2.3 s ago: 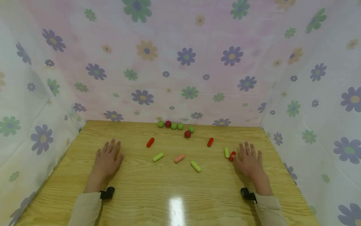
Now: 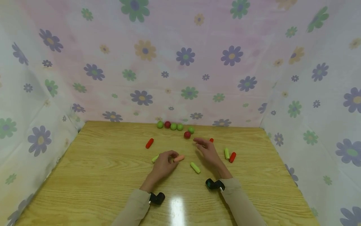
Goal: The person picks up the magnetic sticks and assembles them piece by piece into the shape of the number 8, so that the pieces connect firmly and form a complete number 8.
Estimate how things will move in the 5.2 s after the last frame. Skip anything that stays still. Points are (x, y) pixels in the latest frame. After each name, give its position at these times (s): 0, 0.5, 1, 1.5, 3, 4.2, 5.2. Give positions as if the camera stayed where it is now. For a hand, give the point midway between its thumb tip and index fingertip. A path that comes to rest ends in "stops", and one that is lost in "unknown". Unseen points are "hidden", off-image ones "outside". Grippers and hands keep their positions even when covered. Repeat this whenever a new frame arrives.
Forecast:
peach magnetic stick: (179, 159) (179, 153) (177, 147) stops
red magnetic ball: (187, 135) (187, 135) (185, 135) (186, 137) (187, 142) (186, 145) (186, 146)
left hand: (183, 159) (185, 152) (182, 147) (180, 145) stops
right hand: (199, 142) (191, 133) (188, 133) (189, 136) (192, 140) (190, 144) (190, 145)

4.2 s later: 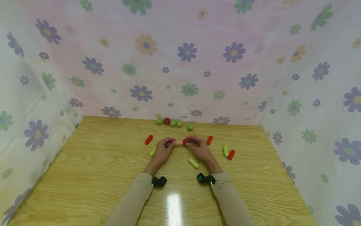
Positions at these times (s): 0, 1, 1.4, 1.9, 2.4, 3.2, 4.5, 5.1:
green magnetic ball: (160, 121) (160, 121) (160, 121) (160, 121) (160, 121) (160, 121) (160, 124) (159, 129)
red magnetic stick: (149, 139) (149, 139) (149, 139) (149, 139) hidden hidden (142, 132) (143, 133)
left hand: (179, 142) (179, 142) (177, 141) (171, 139) (164, 132) (159, 126) (165, 124) (164, 128)

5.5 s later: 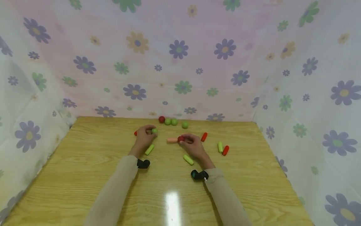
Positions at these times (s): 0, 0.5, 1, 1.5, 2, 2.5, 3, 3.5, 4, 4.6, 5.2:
green magnetic ball: (155, 131) (157, 135) (160, 137) (163, 138) stops
left hand: (160, 131) (161, 135) (164, 136) (167, 138) (168, 139) (168, 138) (168, 138) (168, 138) stops

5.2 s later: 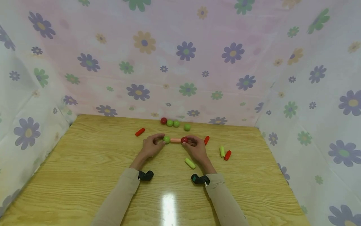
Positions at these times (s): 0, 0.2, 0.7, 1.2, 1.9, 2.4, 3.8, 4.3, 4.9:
yellow-green magnetic stick: hidden hidden (152, 152) (152, 152) (152, 152) (153, 149) (167, 147) stops
left hand: (168, 138) (166, 138) (159, 140) (153, 148) (156, 154) (157, 151) (171, 147) (170, 147) (168, 150)

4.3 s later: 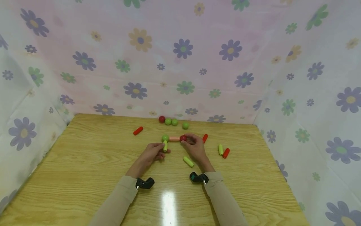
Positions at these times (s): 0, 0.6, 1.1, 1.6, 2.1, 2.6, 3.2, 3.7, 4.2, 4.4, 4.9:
left hand: (168, 146) (166, 149) (165, 150) (160, 151) (154, 145) (154, 137) (152, 129) (154, 124) (159, 120) (162, 119) (166, 119)
right hand: (185, 139) (186, 139) (186, 139) (193, 135) (195, 131) (180, 141) (173, 146) (170, 145) stops

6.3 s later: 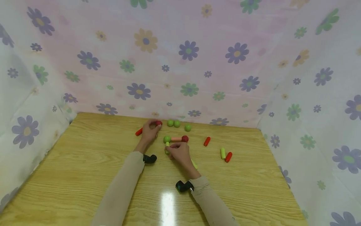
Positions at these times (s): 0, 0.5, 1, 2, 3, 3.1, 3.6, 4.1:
red magnetic ball: (159, 124) (159, 130) (159, 134) (162, 142) (165, 152) stops
left hand: (163, 123) (163, 129) (164, 133) (165, 143) (169, 154) stops

